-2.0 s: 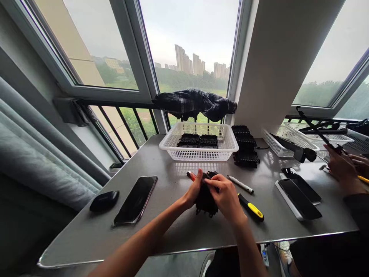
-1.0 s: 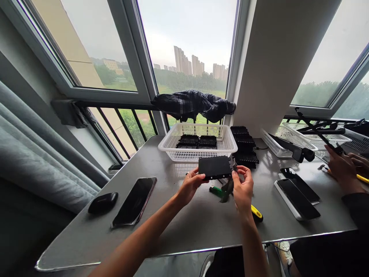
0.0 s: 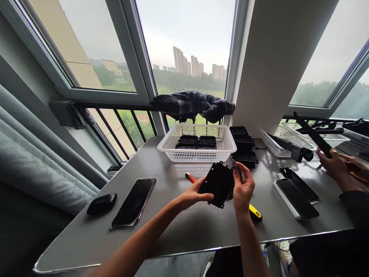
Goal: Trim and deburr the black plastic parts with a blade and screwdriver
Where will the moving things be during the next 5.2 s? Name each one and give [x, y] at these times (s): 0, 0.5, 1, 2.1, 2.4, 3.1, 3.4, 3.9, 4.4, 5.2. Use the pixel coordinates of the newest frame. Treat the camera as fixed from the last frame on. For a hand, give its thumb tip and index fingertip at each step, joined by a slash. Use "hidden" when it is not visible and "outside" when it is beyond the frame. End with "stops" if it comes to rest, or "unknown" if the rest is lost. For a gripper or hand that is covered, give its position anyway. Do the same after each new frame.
black plastic plate: [217, 184] [211, 181] [210, 180] [202, 174] [199, 172] [197, 169] [208, 181] [215, 173] [207, 165] [210, 166]
crumpled gray cloth: [235, 175] [231, 182] [226, 177] hidden hidden [211, 206] stops
white marker pen: [245, 187] [245, 187] [245, 187] [245, 187] [245, 187] [245, 187] [245, 187] [245, 187] [237, 183] [242, 168]
left hand: [214, 198]/[219, 178] [213, 186]/[214, 173] [213, 183]/[211, 173] [205, 174]/[202, 169] [203, 172]/[200, 167] [201, 173]/[195, 175] [202, 180]/[200, 185] [209, 175]/[212, 170] [206, 171]/[202, 166] [207, 174]/[204, 166]
right hand: [236, 170]/[239, 165] [235, 170]/[233, 163] [226, 175]/[222, 165] [216, 187]/[208, 175] [216, 188]/[205, 182] [213, 194]/[204, 188] [219, 177]/[217, 170] [225, 174]/[226, 166] [241, 186]/[240, 181] [244, 172]/[240, 163]

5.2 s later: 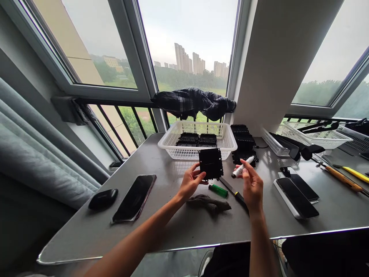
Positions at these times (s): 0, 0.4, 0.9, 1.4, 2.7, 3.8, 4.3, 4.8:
black plastic plate: [210, 164] [212, 165] [216, 168] [217, 169] [215, 170] [218, 175] [218, 175] [210, 166]
white marker pen: [243, 166] [243, 171] [231, 175] [229, 175] [230, 179] [232, 171] [232, 171] hidden
left hand: [207, 172]/[204, 164] [208, 173]/[205, 164] [211, 176]/[208, 165] [212, 177]/[209, 167] [210, 175]/[208, 166] [212, 178]/[210, 169] [212, 178]/[211, 170] [203, 170]/[201, 164]
right hand: [244, 170]/[240, 161] [240, 173]/[238, 170] [228, 172]/[229, 178] [225, 173]/[226, 179] [224, 178]/[222, 178] [229, 173]/[226, 164] [229, 173]/[227, 164] unknown

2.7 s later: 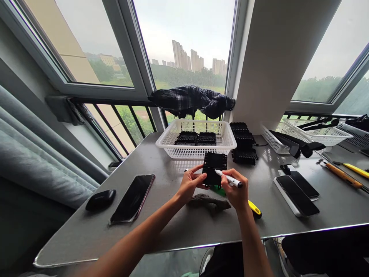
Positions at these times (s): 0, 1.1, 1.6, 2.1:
white marker pen: [229, 178] [231, 170] [231, 170] hidden
left hand: [209, 174]/[206, 165] [211, 177]/[209, 168] [211, 177]/[210, 169] [202, 169]/[200, 163]
right hand: [223, 177]/[221, 177] [228, 172]/[226, 163] [228, 172]/[226, 162] unknown

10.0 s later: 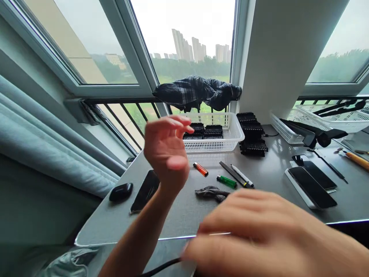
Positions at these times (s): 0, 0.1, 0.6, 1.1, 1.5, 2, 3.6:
black plastic plate: [254, 145] [254, 145] [249, 146] [261, 148] [218, 153] [214, 149] [215, 150]
green lighter: [227, 182] [227, 182] [227, 182] [227, 182] [227, 182] [227, 182] [210, 166]
left hand: [176, 158]/[184, 114] [201, 162]/[192, 137] [199, 150]/[194, 149] [198, 154]/[198, 154] [210, 160]/[212, 156] [207, 156]/[211, 151] [207, 155]/[208, 151]
right hand: [221, 248]/[215, 234] [228, 184]/[221, 176] [255, 150]/[250, 144] [261, 158]/[256, 152] [220, 163]/[214, 162] [219, 159]/[211, 156] [217, 148]/[216, 152]

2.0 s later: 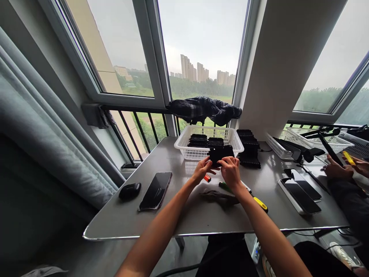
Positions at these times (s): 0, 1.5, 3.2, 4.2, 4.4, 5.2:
black plastic plate: [221, 155] [221, 155] [226, 159] [234, 166] stops
green lighter: [225, 186] [223, 157] [220, 171] [224, 176] stops
left hand: [213, 161]/[216, 158] [213, 162]/[213, 158] [215, 164]/[215, 159] [222, 170]/[221, 167] stops
right hand: [222, 166]/[216, 163] [224, 154]/[222, 158] [222, 164]/[217, 173] [225, 169]/[223, 177] [225, 170]/[223, 176] [228, 168]/[225, 175]

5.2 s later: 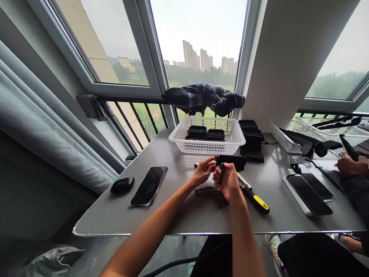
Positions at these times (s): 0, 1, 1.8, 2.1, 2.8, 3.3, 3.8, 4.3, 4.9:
black plastic plate: [231, 162] [229, 161] [232, 164] [230, 162] [230, 163] [232, 164] [226, 155] [225, 158] [230, 159]
green lighter: [221, 174] [230, 174] [226, 177] [232, 175] [246, 174] [227, 176] [243, 171] [235, 171] [224, 170]
left hand: [219, 166]/[219, 162] [219, 165]/[219, 162] [220, 167]/[220, 165] [219, 166]/[219, 163] [218, 165]/[218, 162] [220, 168]/[220, 164] [216, 161]/[214, 155] [214, 162]/[211, 151] [223, 165]/[222, 165]
right hand: [225, 164]/[221, 173] [233, 165]/[232, 172] [227, 168]/[226, 175] [233, 167]/[231, 173] [248, 167]/[246, 173] [228, 167]/[226, 174] [242, 161]/[240, 168] [236, 161]/[230, 170] [226, 162]/[224, 171]

